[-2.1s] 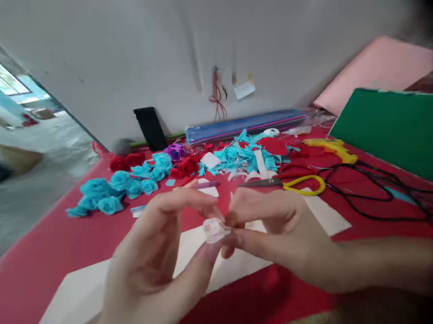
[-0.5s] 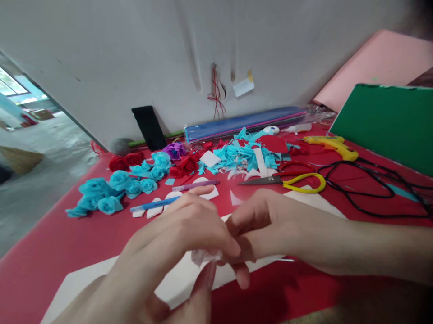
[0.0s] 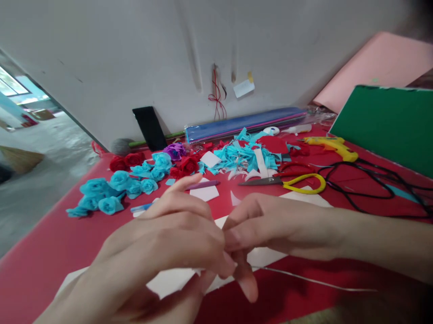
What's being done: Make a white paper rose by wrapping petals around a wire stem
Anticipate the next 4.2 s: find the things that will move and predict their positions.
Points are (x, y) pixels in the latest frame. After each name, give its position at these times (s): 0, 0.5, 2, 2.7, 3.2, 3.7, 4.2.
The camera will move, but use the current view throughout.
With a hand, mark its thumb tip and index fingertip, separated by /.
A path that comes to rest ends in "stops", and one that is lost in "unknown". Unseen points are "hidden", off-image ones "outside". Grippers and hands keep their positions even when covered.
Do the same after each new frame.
white paper rose on wire stem: hidden hidden (226, 223) (234, 223) (232, 234) (232, 246) (230, 251)
left hand: (197, 259)/(205, 281) (185, 256)/(197, 275) (214, 221)/(217, 217) (209, 229)/(227, 242) (223, 232)/(219, 236) (214, 231)/(213, 251) (204, 230)/(217, 230)
right hand: (221, 253)/(247, 284) (221, 262)/(231, 290) (222, 227)/(223, 240) (223, 230)/(233, 251) (226, 231)/(226, 248) (232, 246)/(228, 258) (226, 246)/(223, 260)

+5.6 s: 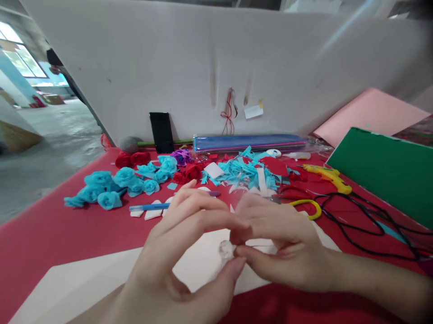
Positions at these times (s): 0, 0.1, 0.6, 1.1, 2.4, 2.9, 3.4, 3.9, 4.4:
white paper rose on wire stem: (227, 250) (231, 239) (234, 196) (227, 203) stops
white paper petal: hidden hidden hidden hidden (133, 227) (133, 227) (124, 223) (125, 223) (132, 231)
left hand: (231, 241)/(248, 230) (231, 245)/(244, 214) (145, 198)/(152, 197) (131, 215)/(136, 206) unknown
right hand: (233, 249)/(233, 260) (237, 239)/(238, 251) (233, 205)/(240, 226) (227, 212)/(227, 224) (228, 214)/(224, 217) (229, 214)/(224, 217) (230, 214)/(224, 214) (230, 212)/(224, 210) (230, 214)/(224, 215)

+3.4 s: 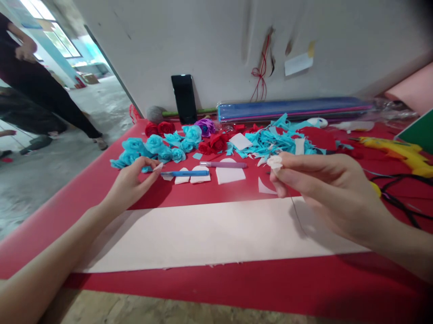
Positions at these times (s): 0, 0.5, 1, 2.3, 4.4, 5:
white paper petal: (158, 167) (159, 169) (168, 177) (175, 151) (291, 173) (281, 175)
left hand: (161, 170)/(161, 162) (163, 171)/(163, 164) (170, 177)/(171, 168) (164, 169)/(167, 160) unknown
right hand: (279, 175)/(274, 172) (279, 173)/(276, 167) (278, 175)/(274, 174) (280, 172)/(287, 192) unknown

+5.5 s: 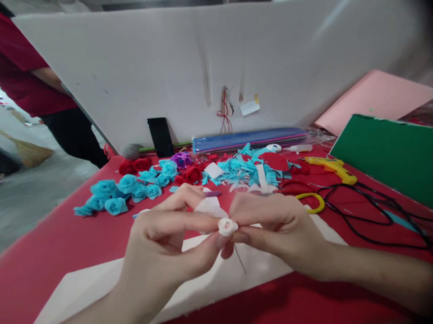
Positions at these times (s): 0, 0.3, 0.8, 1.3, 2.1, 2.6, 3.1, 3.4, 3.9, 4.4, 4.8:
white paper rose on wire stem: (227, 228) (227, 229) (238, 271) (240, 274) (225, 223) (226, 218) (227, 208) (219, 213) (218, 211) stops
white paper petal: (210, 208) (209, 208) (217, 228) (204, 191) (209, 209) (217, 212) (219, 200) (217, 204) (216, 204) (218, 202) (219, 201)
left hand: (229, 229)/(247, 234) (229, 226)/(247, 234) (232, 255)/(255, 253) (207, 206)/(201, 164) (201, 210)/(220, 207) (213, 214)/(216, 215) (217, 207)/(225, 212) (214, 208)/(225, 214) (212, 214)/(226, 201) (216, 214)/(232, 200) (216, 221)/(224, 202)
right hand: (227, 233)/(222, 253) (225, 238)/(221, 252) (242, 248)/(233, 249) (250, 254)/(228, 253) (234, 220)/(221, 227) (226, 221)/(215, 229) (229, 215)/(215, 224) (225, 218)/(221, 232) (225, 218)/(223, 231) (224, 217)/(213, 215) (223, 218)/(212, 215)

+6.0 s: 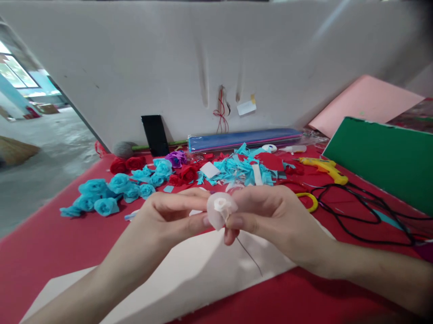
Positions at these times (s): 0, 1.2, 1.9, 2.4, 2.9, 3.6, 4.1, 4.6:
white paper rose on wire stem: (222, 208) (217, 225) (210, 222) (210, 227) (210, 225) (209, 233) (208, 251) (204, 244)
white paper petal: (218, 212) (216, 230) hidden hidden hidden hidden hidden hidden
left hand: (218, 215)/(226, 222) (223, 235)/(223, 228) (214, 226)/(213, 229) (211, 230)/(213, 234) (214, 228)/(215, 228) (213, 233)/(224, 239) (205, 254)/(223, 262) (206, 241)/(212, 250)
right hand: (223, 221)/(223, 229) (219, 240)/(227, 249) (215, 247)/(218, 245) (221, 241)/(223, 249) (228, 232)/(227, 246) (227, 242)/(227, 257) (225, 262)/(220, 267) (225, 255)/(207, 270)

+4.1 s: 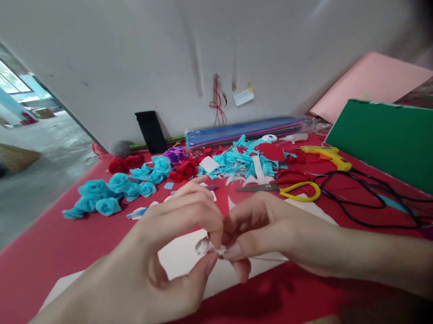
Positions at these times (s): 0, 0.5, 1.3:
white paper rose on wire stem: (206, 247) (202, 239) (216, 207)
left hand: (203, 249)/(221, 257) (204, 236)/(209, 246) (206, 221)/(214, 200)
right hand: (223, 257)/(218, 262) (223, 249)/(205, 266) (219, 216)/(223, 246)

